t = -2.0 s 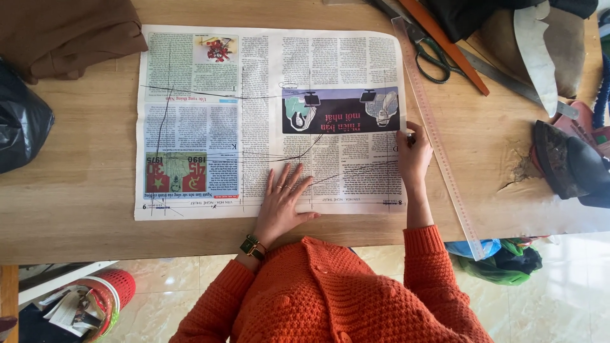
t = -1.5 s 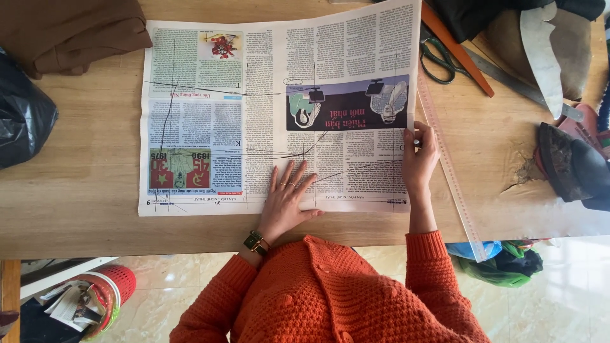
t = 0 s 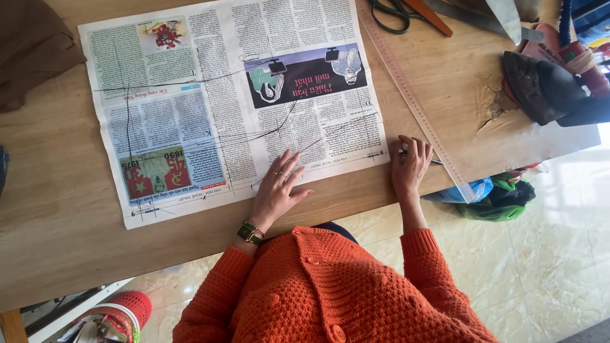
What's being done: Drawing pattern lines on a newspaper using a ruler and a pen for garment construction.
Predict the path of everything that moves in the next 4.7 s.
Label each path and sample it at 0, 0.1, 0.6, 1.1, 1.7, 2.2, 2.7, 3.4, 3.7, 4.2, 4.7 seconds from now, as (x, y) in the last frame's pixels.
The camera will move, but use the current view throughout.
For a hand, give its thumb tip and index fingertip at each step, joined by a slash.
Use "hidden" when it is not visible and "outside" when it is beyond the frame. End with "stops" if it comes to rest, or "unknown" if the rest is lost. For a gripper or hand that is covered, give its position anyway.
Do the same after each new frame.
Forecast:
long clear plastic ruler: (409, 97) (409, 97) (409, 97) (409, 97) (409, 97) (419, 110) (375, 103) (116, 87) (115, 97) (96, 111) (105, 94)
black pen: (416, 156) (417, 157) (417, 158) (418, 158) (446, 170) (453, 165) (397, 172) (285, 198) (279, 198) (275, 198) (273, 199)
left hand: (313, 192)/(304, 168) (310, 196)/(302, 177) (284, 222)/(280, 209) (287, 222)/(279, 194) (281, 223)/(278, 198) (276, 212)/(276, 194) (279, 195)/(280, 179) (220, 164)/(235, 151) (203, 159)/(217, 148) (155, 159)/(178, 148) (118, 134)/(143, 142)
right hand: (397, 144)/(400, 137) (397, 144)/(400, 137) (397, 143)/(400, 138) (384, 146)/(395, 140) (419, 145)/(439, 140) (425, 143)/(435, 148) (382, 159)/(381, 149) (264, 189)/(268, 177) (257, 192)/(261, 176) (241, 206)/(247, 195) (240, 206)/(242, 200)

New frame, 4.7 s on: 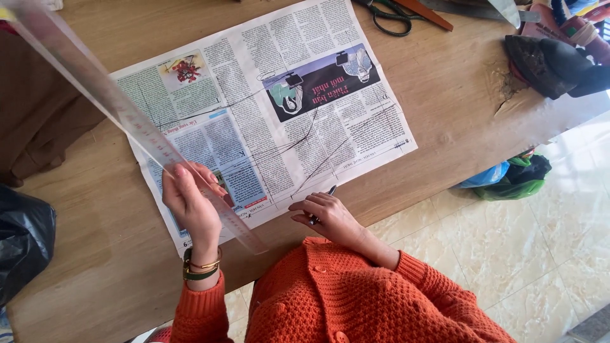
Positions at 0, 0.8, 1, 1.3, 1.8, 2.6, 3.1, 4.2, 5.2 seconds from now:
long clear plastic ruler: (148, 136) (275, 151) (290, 163) (296, 166) (301, 162) (301, 159) (303, 156) (307, 157) (311, 160)
black pen: (321, 206) (323, 206) (323, 205) (326, 202) (326, 203) (398, 156) (414, 118) (398, 122) (371, 142)
left hand: (178, 169)/(198, 173) (260, 189)/(261, 182) (271, 192)/(270, 181) (285, 184)/(290, 165) (291, 176)/(298, 157) (289, 173)/(298, 153) (287, 170)/(298, 150) (292, 176)/(302, 154) (298, 185)/(306, 162)
right hand: (291, 218)/(292, 212) (292, 216)/(292, 210) (293, 216)/(292, 210) (295, 210)/(294, 205) (307, 199)/(300, 193) (394, 149)/(376, 144) (418, 117)/(415, 111) (398, 121)/(393, 117) (370, 140)/(364, 141)

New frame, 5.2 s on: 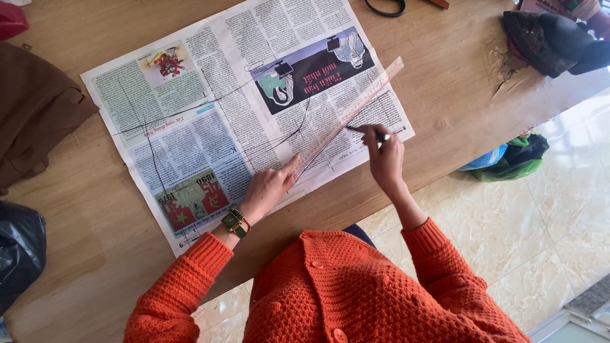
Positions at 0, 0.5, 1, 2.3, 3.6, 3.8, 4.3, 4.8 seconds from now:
newspaper with drawn pattern lines: (250, 110) (251, 112) (240, 120) (206, 163) stops
black pen: (367, 132) (348, 153) (356, 162) (351, 152) (329, 172) (316, 188) (319, 185) (313, 212)
right hand: (366, 131)/(359, 132) (352, 146)/(344, 149) (355, 158)/(355, 157) (350, 149)/(348, 150) (324, 171)/(325, 172) (314, 184)/(315, 186) (316, 186)/(316, 186) (313, 207)/(310, 210)

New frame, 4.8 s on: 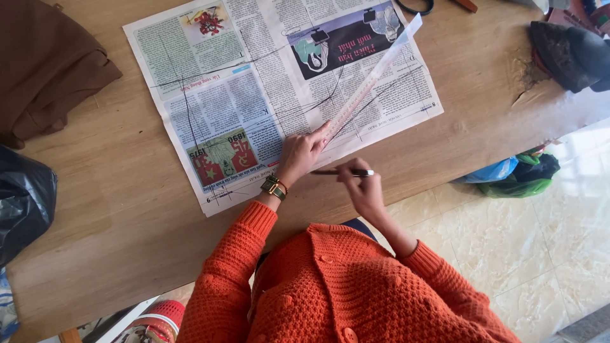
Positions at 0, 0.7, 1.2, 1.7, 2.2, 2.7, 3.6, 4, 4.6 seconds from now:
long clear plastic ruler: (336, 124) (232, 155) (259, 160) (285, 164) (308, 161) (317, 161) (306, 167) stops
black pen: (342, 172) (368, 163) (335, 170) (336, 170) (335, 169) (339, 170) stops
left hand: (323, 145)/(332, 121) (238, 205)/(226, 185) (258, 201)/(248, 183) (278, 203)/(273, 182) (292, 206)/(291, 184) (292, 207)/(293, 184) (289, 203)/(281, 180) stops
right hand: (343, 167)/(339, 170) (340, 164)/(337, 151) (312, 175)/(303, 165) (313, 175)/(305, 165) (312, 177)/(311, 172) (318, 177)/(312, 155) (316, 172)/(312, 165) (316, 172)/(314, 166) (316, 174)/(312, 161)

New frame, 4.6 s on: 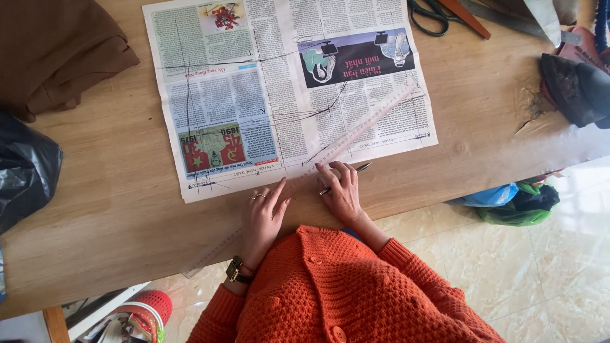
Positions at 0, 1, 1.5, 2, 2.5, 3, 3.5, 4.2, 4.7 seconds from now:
long clear plastic ruler: (307, 171) (462, 93) (448, 85) (437, 93) (380, 148) (374, 163) (372, 166) (471, 102) (476, 86)
black pen: (345, 179) (490, 137) (477, 127) (469, 123) (409, 146) (399, 157) (405, 160) (496, 129) (498, 115)
left hand: (287, 201)/(285, 180) (309, 192)/(304, 178) (305, 191)/(301, 178) (306, 190)/(302, 178) (312, 188)/(307, 174) (322, 196)/(318, 187) (319, 194)/(312, 184) (306, 174)/(308, 155) (301, 169)/(302, 164)
right hand: (319, 178)/(318, 165) (455, 123)/(472, 113) (444, 116)/(460, 104) (432, 116)/(447, 100) (377, 156)/(377, 143) (367, 167)/(364, 156) (376, 167)/(373, 155) (468, 114)/(478, 104) (469, 100)/(478, 94)

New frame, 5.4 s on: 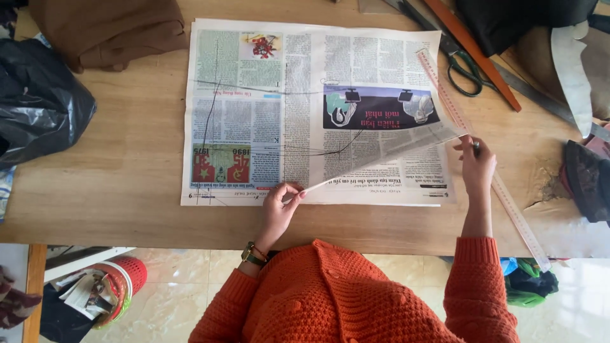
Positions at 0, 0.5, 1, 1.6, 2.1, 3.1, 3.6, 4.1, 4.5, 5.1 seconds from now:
newspaper with drawn pattern lines: (316, 114) (314, 113) (307, 118) (317, 116) (316, 117) (323, 114) (334, 107) (325, 108) (325, 110) (323, 115)
black pen: (476, 147) (459, 144) (431, 101) (464, 111) (447, 114) (461, 111) (479, 115) (465, 116) (476, 155) (511, 217)
left hand: (305, 193)/(299, 196) (304, 198)/(297, 201) (304, 202)/(298, 204) (298, 203)/(300, 189) (294, 206)/(289, 180) (297, 205)/(292, 180) (293, 196)/(298, 182) (287, 199)/(292, 187) stops
right hand: (467, 138)/(460, 140) (451, 111)/(444, 125) (417, 107)/(426, 110) (448, 112)/(454, 105) (424, 116)/(433, 118) (440, 108)/(452, 113) (465, 103)/(466, 111) (455, 106)/(455, 104) (456, 136)/(471, 125) (494, 189)/(507, 189)

